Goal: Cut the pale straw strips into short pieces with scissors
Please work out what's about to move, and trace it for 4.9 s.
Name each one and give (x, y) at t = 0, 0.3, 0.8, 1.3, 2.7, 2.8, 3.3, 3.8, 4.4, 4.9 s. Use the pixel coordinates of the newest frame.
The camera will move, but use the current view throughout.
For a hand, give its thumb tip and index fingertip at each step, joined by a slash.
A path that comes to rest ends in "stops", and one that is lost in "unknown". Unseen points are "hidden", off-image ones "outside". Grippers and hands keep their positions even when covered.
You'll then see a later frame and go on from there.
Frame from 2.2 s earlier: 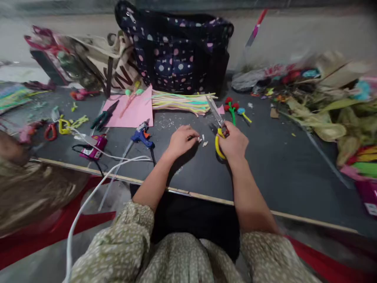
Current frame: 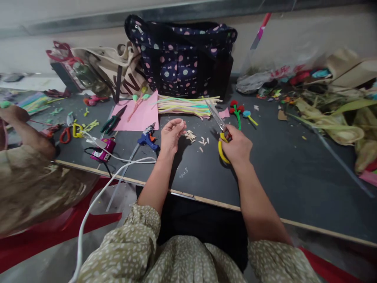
scissors with red and yellow handles: (224, 132) (209, 142) (206, 144) (206, 143) (210, 140) (215, 138) (227, 131) (227, 131) (230, 162) (232, 162)
left hand: (185, 124)/(181, 121) (182, 123)/(179, 121) (180, 124)/(179, 123) (180, 123)/(178, 121) (181, 124)/(179, 123) (181, 124)/(179, 122) (182, 133)/(187, 130) (179, 157)/(184, 154) (182, 161)/(185, 151) (188, 167)/(190, 148)
right hand: (222, 138)/(223, 131) (210, 145)/(208, 135) (207, 146)/(205, 137) (208, 145)/(205, 137) (211, 144)/(210, 133) (214, 142)/(214, 130) (226, 136)/(228, 128) (226, 136)/(228, 127) (233, 169)/(233, 157) (231, 166)/(236, 155)

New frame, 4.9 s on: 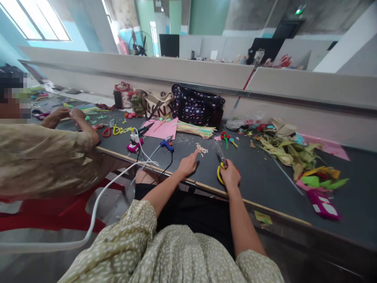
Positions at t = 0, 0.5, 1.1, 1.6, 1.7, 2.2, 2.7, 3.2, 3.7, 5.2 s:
scissors with red and yellow handles: (223, 164) (231, 167) stops
left hand: (194, 162)/(198, 148) (195, 163)/(200, 153) (183, 154)/(185, 151) (172, 149)/(160, 140) (172, 151)/(161, 141) (174, 150)/(167, 140) (173, 150)/(167, 141) (178, 146)/(174, 138) (203, 130)/(204, 126) (202, 140)/(206, 140)
right hand: (222, 167)/(225, 161) (231, 169)/(235, 166) (239, 171)/(240, 166) (234, 171)/(233, 166) (231, 170)/(230, 165) (212, 160)/(209, 154) (210, 148)/(209, 151) (219, 129)/(218, 130) (213, 128)/(213, 129) (231, 147)/(229, 149)

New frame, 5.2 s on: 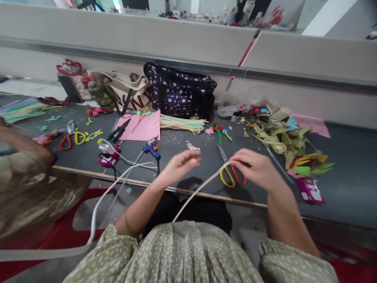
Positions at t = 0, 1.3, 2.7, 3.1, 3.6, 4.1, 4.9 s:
long pale straw strip: (199, 189) (200, 167) (179, 168) stops
left hand: (197, 160)/(201, 155) (198, 168)/(197, 172) (180, 169)/(179, 171) stops
right hand: (232, 163)/(229, 164) (207, 159)/(207, 163) (184, 150)/(185, 144) (180, 145)/(177, 144) (182, 136)/(180, 134) (172, 143)/(171, 142) (176, 134)/(173, 133)

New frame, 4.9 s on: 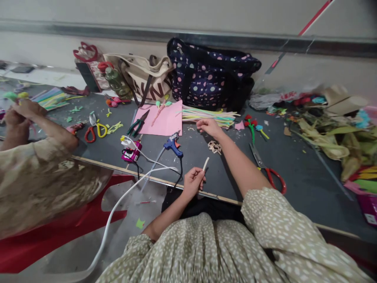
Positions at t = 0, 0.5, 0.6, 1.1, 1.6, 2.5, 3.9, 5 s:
long pale straw strip: (203, 171) (203, 170) (203, 170) (203, 170) (202, 169) (202, 169) (202, 169) (197, 183)
right hand: (200, 129)/(196, 127) (195, 125)/(190, 124) (197, 125)/(195, 125) (189, 129)/(187, 127) (200, 122)/(198, 124) (196, 127)/(195, 127) (191, 128)/(190, 128) (277, 116)/(274, 117)

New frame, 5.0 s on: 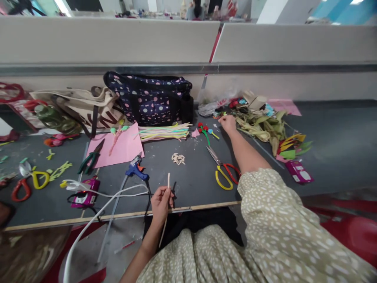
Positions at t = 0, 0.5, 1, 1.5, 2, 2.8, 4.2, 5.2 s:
long pale straw strip: (167, 204) (168, 206) (168, 205) (168, 202) (166, 210) (166, 215) (166, 211) (174, 193)
left hand: (169, 191)/(169, 190) (170, 190)/(170, 191) (170, 191)/(169, 191) (170, 190)/(169, 191) (168, 189)/(169, 189) (168, 192)/(169, 194) (168, 193)/(169, 197) (177, 192)/(175, 197)
right hand: (220, 121)/(219, 122) (225, 120)/(224, 120) (229, 109)/(229, 112) unknown

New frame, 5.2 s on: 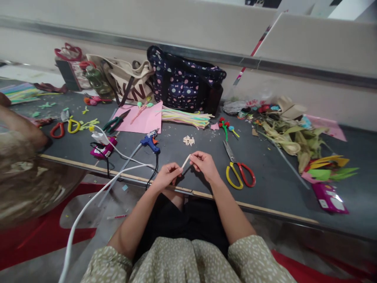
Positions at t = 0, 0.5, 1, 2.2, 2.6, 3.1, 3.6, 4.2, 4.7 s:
scissors with red and yellow handles: (236, 164) (236, 164) (235, 165) (237, 178) (230, 172) (227, 170) stops
long pale straw strip: (180, 169) (188, 166) (194, 173) (194, 177) (190, 180) (190, 179) (190, 178) (192, 178) (187, 181)
left hand: (183, 169)/(180, 174) (200, 160)/(198, 163) (206, 149)/(204, 150) (212, 159)/(212, 159) (212, 160)/(212, 161) (213, 161)/(212, 163) (212, 160)/(212, 163) (213, 162)/(210, 165) (212, 162)/(209, 165)
right hand: (189, 157)/(189, 159) (216, 158)/(216, 155) (236, 173)/(239, 164) (232, 186)/(228, 179) (221, 177)/(224, 177) stops

